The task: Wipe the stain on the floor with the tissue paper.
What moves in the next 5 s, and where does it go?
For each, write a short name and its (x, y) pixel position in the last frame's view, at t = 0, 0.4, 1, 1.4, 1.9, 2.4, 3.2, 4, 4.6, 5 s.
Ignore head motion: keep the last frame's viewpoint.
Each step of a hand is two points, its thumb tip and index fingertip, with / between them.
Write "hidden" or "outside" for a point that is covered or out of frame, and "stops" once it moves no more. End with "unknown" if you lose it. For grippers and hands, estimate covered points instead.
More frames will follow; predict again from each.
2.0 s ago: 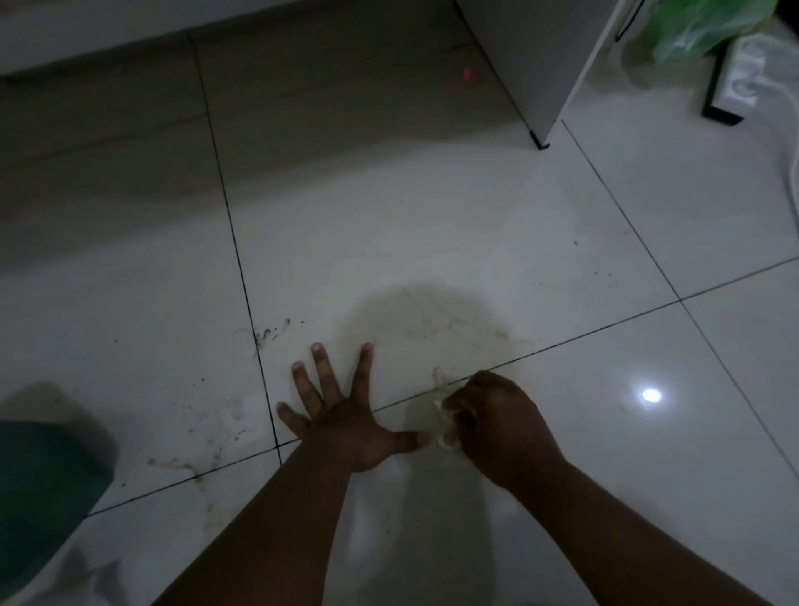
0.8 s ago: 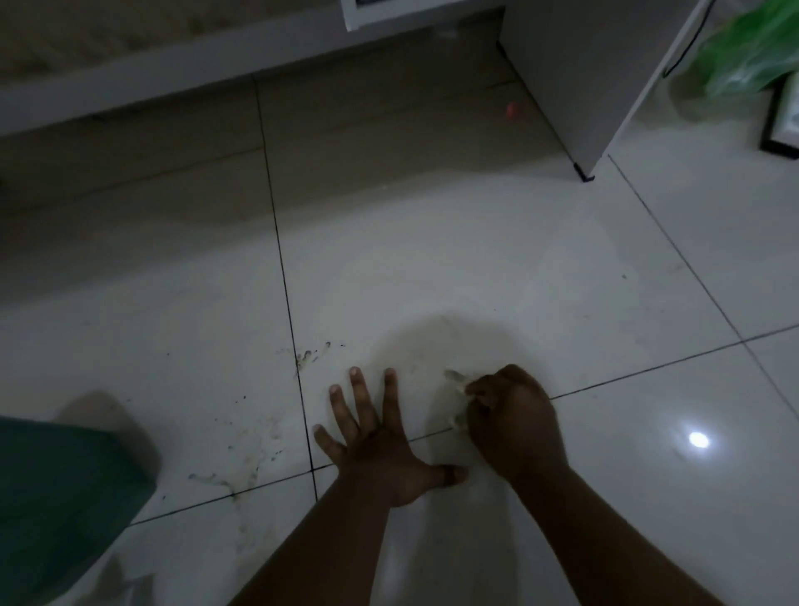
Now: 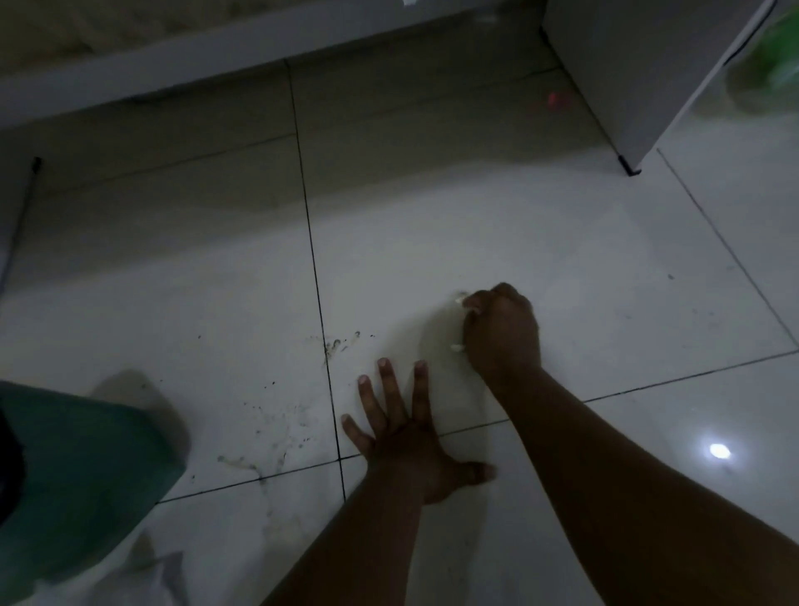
small crumpled tissue: (462, 320) (452, 336) (477, 461) (491, 559) outside outside outside outside outside outside
left hand: (499, 477)/(414, 362) (497, 476)/(422, 365) (441, 478)/(402, 396) (427, 485)/(398, 412) (427, 487)/(401, 411) (341, 605)/(254, 463) outside/(207, 520) outside/(212, 521) stops
right hand: (480, 315)/(468, 305) (464, 337)/(464, 336) (501, 484)/(482, 471) (520, 579)/(495, 569) outside outside outside outside outside outside/(323, 597)

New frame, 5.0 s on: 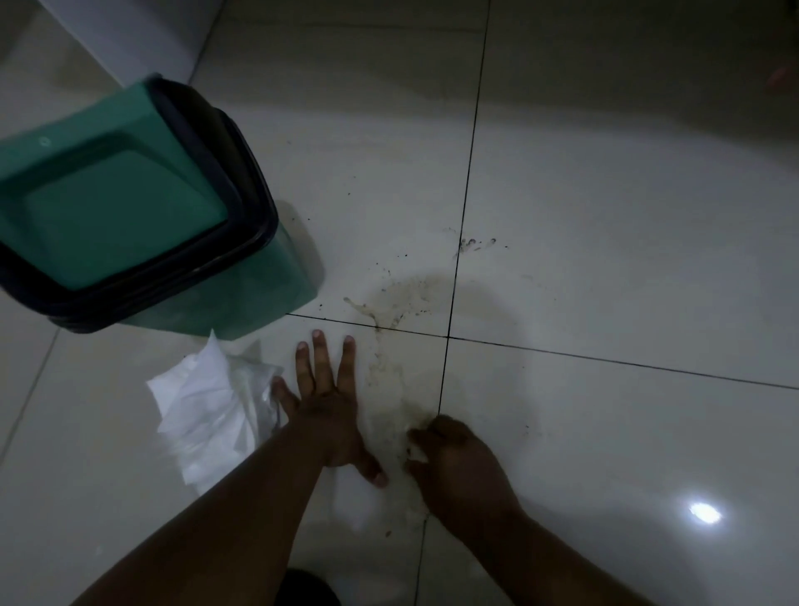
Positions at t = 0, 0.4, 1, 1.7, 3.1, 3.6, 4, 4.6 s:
small crumpled tissue: (415, 447) (413, 437) (419, 372) (402, 347) (397, 352) (377, 345) (376, 318) (368, 319)
left hand: (391, 488)/(344, 335) (392, 488)/(344, 336) (389, 488)/(345, 337) (388, 488)/(344, 339) (392, 486)/(345, 339) (388, 487)/(344, 337) (388, 483)/(344, 335) (396, 466)/(342, 335)
right hand: (408, 462)/(409, 431) (408, 469)/(409, 438) (412, 388)/(422, 373) (394, 359)/(401, 343) (404, 384)/(395, 354) (394, 377)/(378, 350) (391, 343)/(376, 316) (383, 352)/(370, 318)

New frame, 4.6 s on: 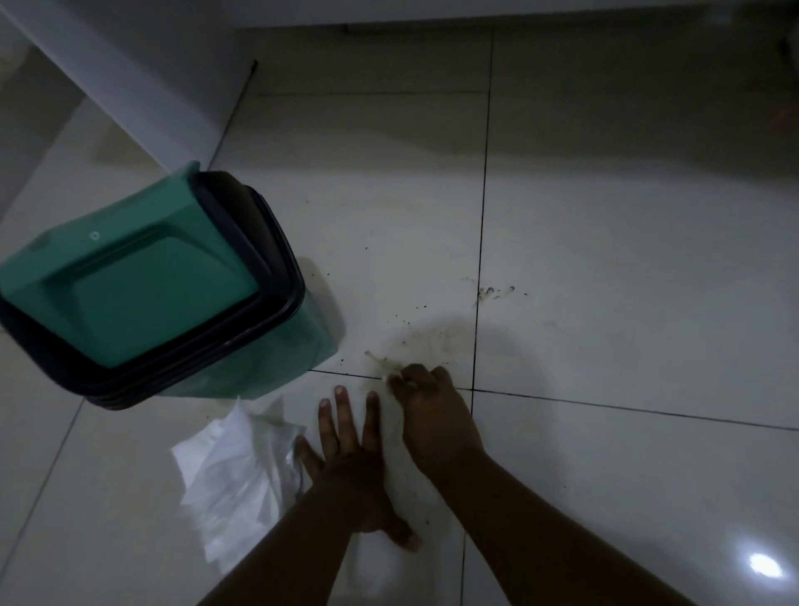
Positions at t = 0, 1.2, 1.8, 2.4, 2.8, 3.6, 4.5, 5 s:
small crumpled tissue: (391, 374) (427, 367) (429, 364) (425, 354) (407, 353) (440, 347) (463, 292) (493, 285)
left hand: (428, 536)/(366, 392) (481, 419)/(458, 395) (418, 380)/(416, 385) (420, 377)/(420, 353) (399, 365)/(404, 358) (440, 360)/(439, 347) (454, 299)/(456, 279) (482, 287)/(492, 270)
right hand: (408, 409)/(393, 373) (503, 380)/(559, 335) stops

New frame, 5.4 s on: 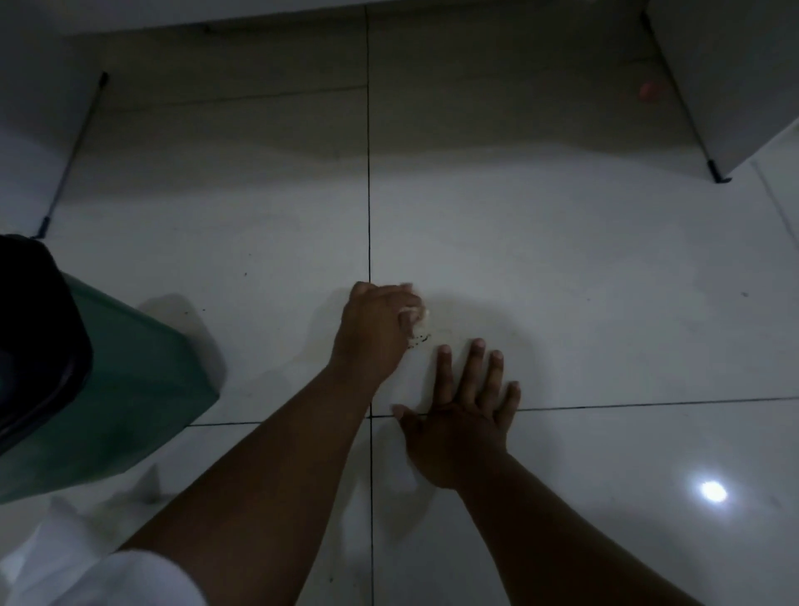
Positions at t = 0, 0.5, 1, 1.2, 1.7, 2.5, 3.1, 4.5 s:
small crumpled tissue: (416, 320) (395, 307) (389, 348) (370, 355) (373, 377) (319, 338) (319, 373) (355, 340)
left hand: (409, 313)/(418, 302) (388, 311)/(397, 301) (378, 355)/(393, 341) (352, 356)/(372, 341) (353, 384)/(376, 369) (303, 348)/(310, 333) (313, 382)/(317, 368) (343, 342)/(356, 333)

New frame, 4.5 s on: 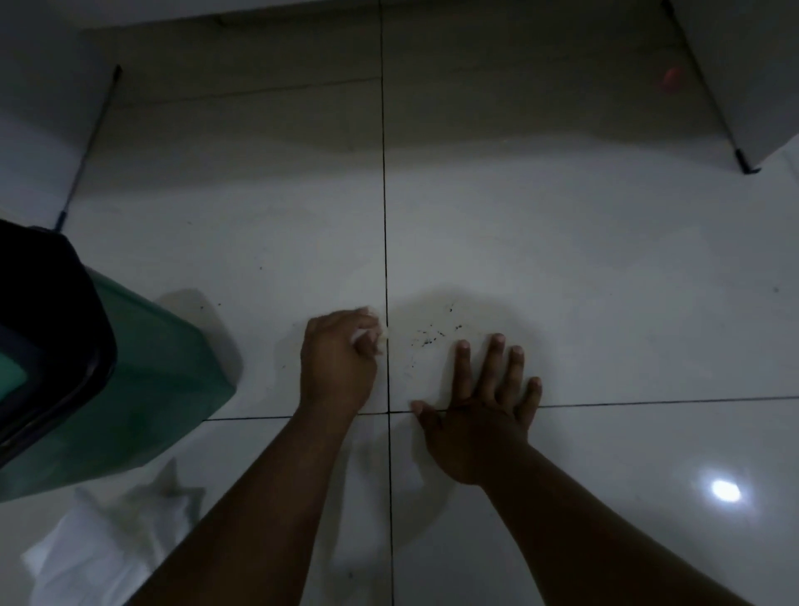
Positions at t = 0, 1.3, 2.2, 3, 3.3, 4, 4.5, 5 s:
small crumpled tissue: (373, 334) (411, 341) (391, 376) (394, 376) (355, 367) (389, 377) (388, 376) (391, 364)
left hand: (361, 335)/(375, 327) (401, 350)/(409, 333) (384, 393)/(390, 373) (387, 383)/(394, 369) (351, 373)/(354, 359) (386, 388)/(389, 370) (385, 382)/(391, 370) (384, 366)/(389, 353)

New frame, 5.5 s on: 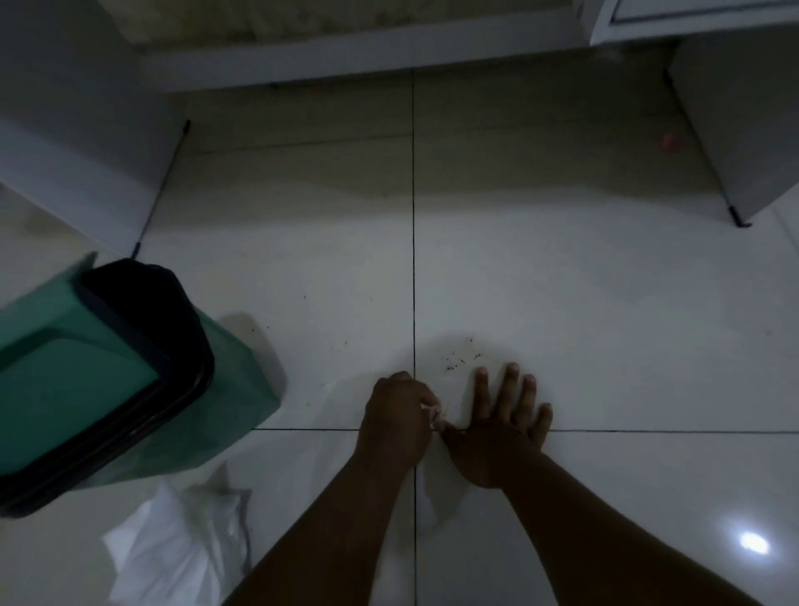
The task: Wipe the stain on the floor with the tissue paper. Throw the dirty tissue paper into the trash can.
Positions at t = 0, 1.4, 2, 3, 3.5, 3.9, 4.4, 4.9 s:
small crumpled tissue: (433, 416) (454, 340) (446, 401) (475, 377) (394, 473) (323, 435) (27, 398) hidden
green trash can swing lid: (65, 369) (65, 369) (65, 369) (65, 369) (65, 369) (65, 369) (103, 308) (115, 315)
left hand: (431, 412)/(434, 400) (448, 342)/(456, 344) (448, 419)/(454, 403) (473, 386)/(480, 377) (393, 502)/(411, 504) (332, 452)/(325, 435) (26, 424)/(49, 422) (9, 439)/(30, 419)
right hand: (433, 418)/(490, 365) (473, 452)/(550, 378) (471, 453)/(550, 378) (472, 450)/(550, 377) (474, 452)/(529, 391) (352, 444)/(328, 421) (11, 476)/(22, 408) outside/(1, 428)

